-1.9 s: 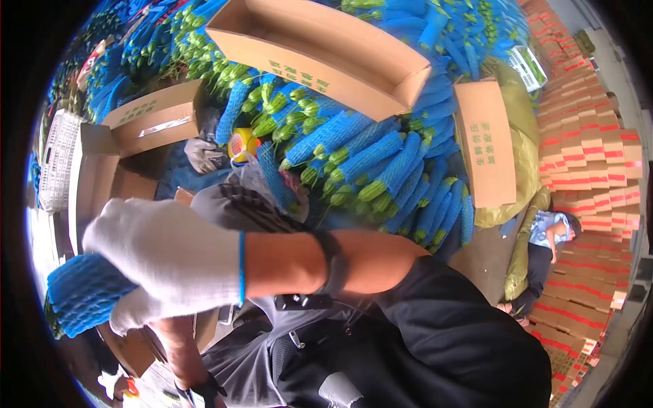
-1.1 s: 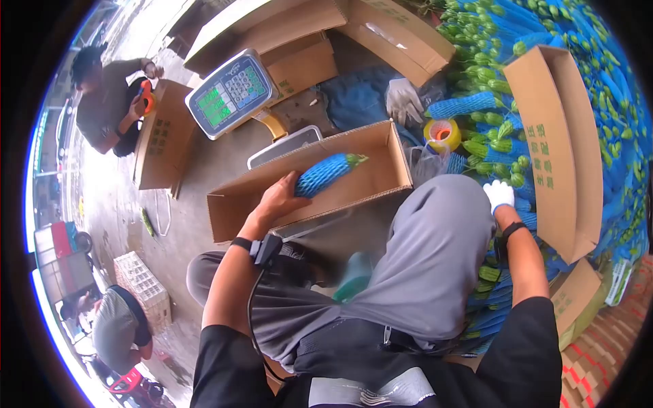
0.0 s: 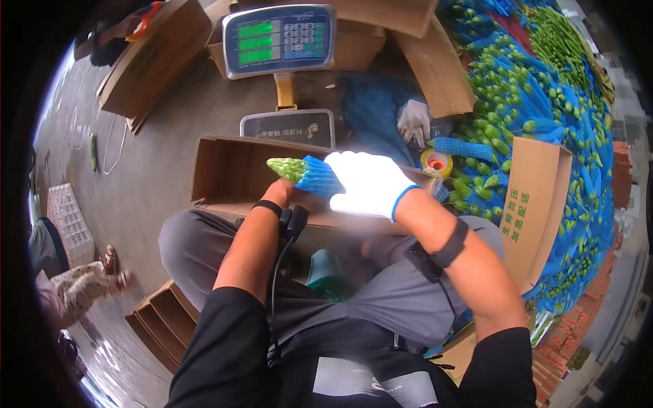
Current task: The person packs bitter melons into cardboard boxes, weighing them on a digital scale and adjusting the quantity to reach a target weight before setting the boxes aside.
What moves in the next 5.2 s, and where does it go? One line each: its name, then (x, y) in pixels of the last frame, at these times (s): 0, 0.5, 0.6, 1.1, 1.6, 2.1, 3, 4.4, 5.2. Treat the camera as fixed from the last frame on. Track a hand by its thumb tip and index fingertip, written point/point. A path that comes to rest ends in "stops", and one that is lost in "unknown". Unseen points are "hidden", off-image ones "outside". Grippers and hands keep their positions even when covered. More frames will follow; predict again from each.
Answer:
bitter melon in blue foam net: (346, 178) (330, 174) (334, 174) (356, 176) (356, 176) (356, 176) (356, 176) hidden hidden
bitter melon in blue foam net: (314, 175) (335, 193) (339, 190) (357, 198) stops
pair of bitter melons in blue nets: hidden hidden hidden hidden hidden (478, 289) (565, 323) (301, 198) (305, 202)
left hand: (311, 194)/(317, 182) (322, 206)/(317, 196) (322, 207)/(318, 196) (313, 186)/(317, 160) (309, 183)/(308, 167) (327, 200)/(326, 181) (364, 188)/(366, 146) (265, 128)/(250, 96) (307, 182)/(303, 163)
right hand: (338, 199)/(334, 165) (344, 180)/(347, 177) (345, 194)/(347, 189) (515, 288)/(525, 275) (456, 284)/(472, 265) (452, 284)/(462, 268) (581, 353)/(617, 311) (321, 193)/(327, 191) (382, 131)/(386, 121)

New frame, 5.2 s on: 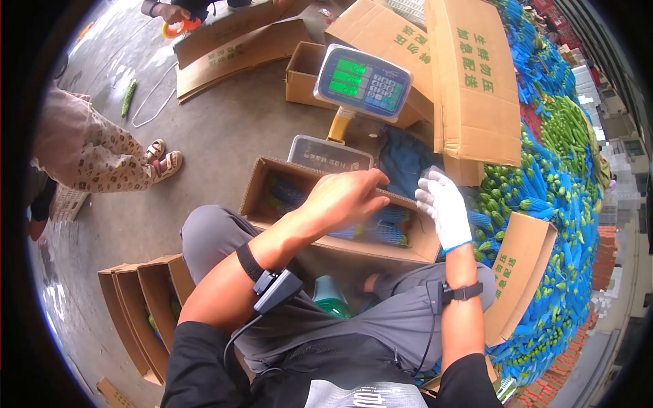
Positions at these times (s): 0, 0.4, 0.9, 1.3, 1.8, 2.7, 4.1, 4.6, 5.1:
long empty cardboard box: (520, 273) (520, 273) (520, 273) (520, 273) (520, 273) (517, 313) outside stops
cardboard box with green print: (474, 80) (480, 75) (483, 72) stops
left hand: (385, 199)/(380, 186) (370, 211)/(370, 194) (369, 215)/(371, 192) (368, 217)/(376, 192) (370, 221)/(382, 193) (345, 226)/(355, 210) (340, 238)/(344, 225) (352, 235)/(353, 222) (518, 364)/(530, 348)
right hand: (429, 182)/(428, 175) (442, 154)/(459, 132) (484, 137)/(505, 119) (504, 167)/(523, 150) (468, 283)/(467, 276) (486, 360)/(488, 362) (436, 351)/(432, 354) (452, 340)/(451, 344) (439, 349)/(439, 354)

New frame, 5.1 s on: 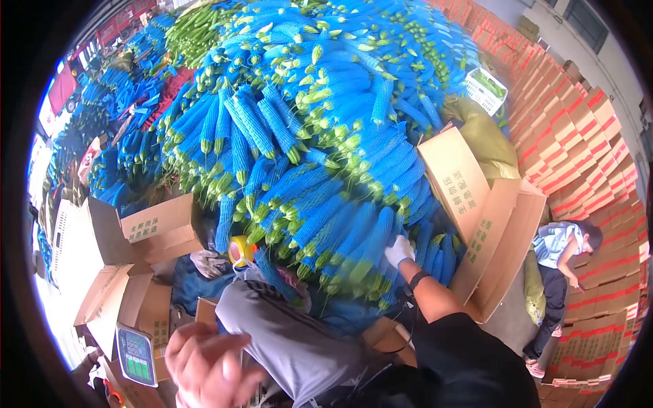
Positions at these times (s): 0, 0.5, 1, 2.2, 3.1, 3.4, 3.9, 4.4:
long bitter melon in blue foam net: hidden hidden hidden (276, 189) (276, 189) (262, 195) (256, 225) (88, 347)
right hand: (385, 247)/(397, 238) (389, 249)/(399, 237) (388, 249)/(399, 238) (389, 247)/(399, 237) (272, 202)/(270, 209) (282, 191)/(280, 196) (299, 246)/(301, 241) (212, 295)/(212, 277)

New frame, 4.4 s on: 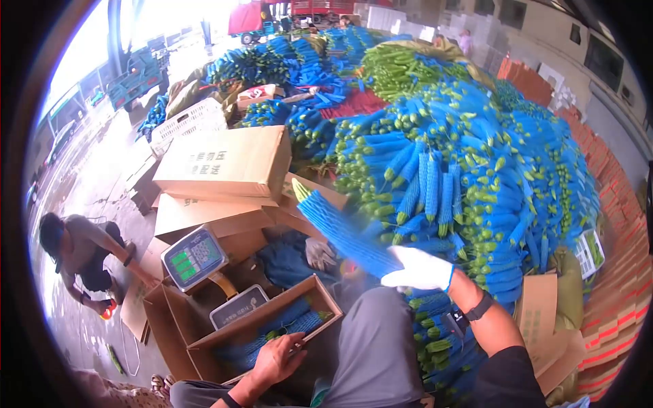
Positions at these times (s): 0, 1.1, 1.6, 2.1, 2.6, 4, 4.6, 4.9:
long bitter melon in blue foam net: (347, 235) (218, 338) (227, 334) (234, 331) (240, 326) (250, 321) (223, 346) (229, 352)
curved bitter melon in blue foam net: hidden hidden hidden hidden hidden (250, 360) (240, 378) (245, 389)
left hand: (305, 355)/(302, 337) (315, 384)/(317, 381) (314, 383)/(316, 380) (314, 383)/(317, 379) (256, 348)/(253, 346) (282, 347)/(279, 338) (298, 386)/(296, 382) (307, 394)/(305, 392)
right hand: (383, 281)/(385, 270) (273, 344)/(273, 315) (276, 341)/(276, 313) (278, 346)/(276, 326) (280, 345)/(277, 327) (281, 344)/(281, 325) (260, 343)/(239, 329) (261, 362)/(250, 346)

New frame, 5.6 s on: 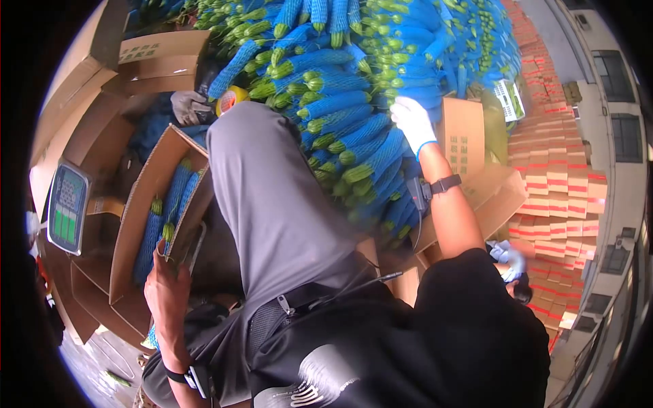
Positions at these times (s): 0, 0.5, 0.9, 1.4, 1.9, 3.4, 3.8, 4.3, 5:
curved bitter melon in blue foam net: (158, 301) hidden hidden hidden hidden (145, 316) (143, 316) (136, 318) hidden
left hand: (179, 268)/(161, 240) (173, 267)/(158, 237) (167, 265)/(153, 233) (163, 271)/(149, 240) (142, 279)/(127, 243) (125, 266)/(111, 232) (120, 264)/(108, 231) (124, 262)/(115, 230) (152, 241)/(146, 214)
right hand: (391, 108)/(392, 102) (376, 184)/(381, 183) (361, 180)/(366, 182) (327, 126)/(322, 108) (309, 106)/(310, 95) (323, 125)/(318, 121) (330, 100)/(337, 100) (325, 152)/(327, 141) (415, 112)/(414, 113)

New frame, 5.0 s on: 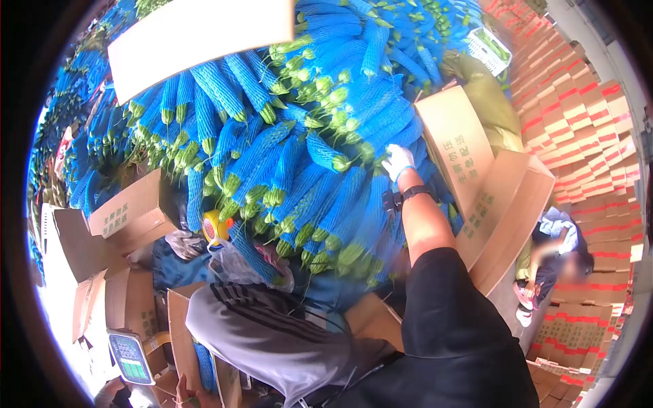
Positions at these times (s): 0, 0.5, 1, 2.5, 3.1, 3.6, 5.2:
bitter melon in blue foam net: (403, 138) (414, 142) (389, 89) outside (164, 270) hidden hidden
left hand: (195, 390)/(183, 375) (180, 389)/(166, 374) outside/(151, 400) outside outside unknown
right hand: (389, 143)/(390, 142) (414, 143)/(410, 145) (391, 165)/(378, 155) outside (176, 268)/(178, 257) (337, 205)/(329, 210) (209, 263)/(211, 254)

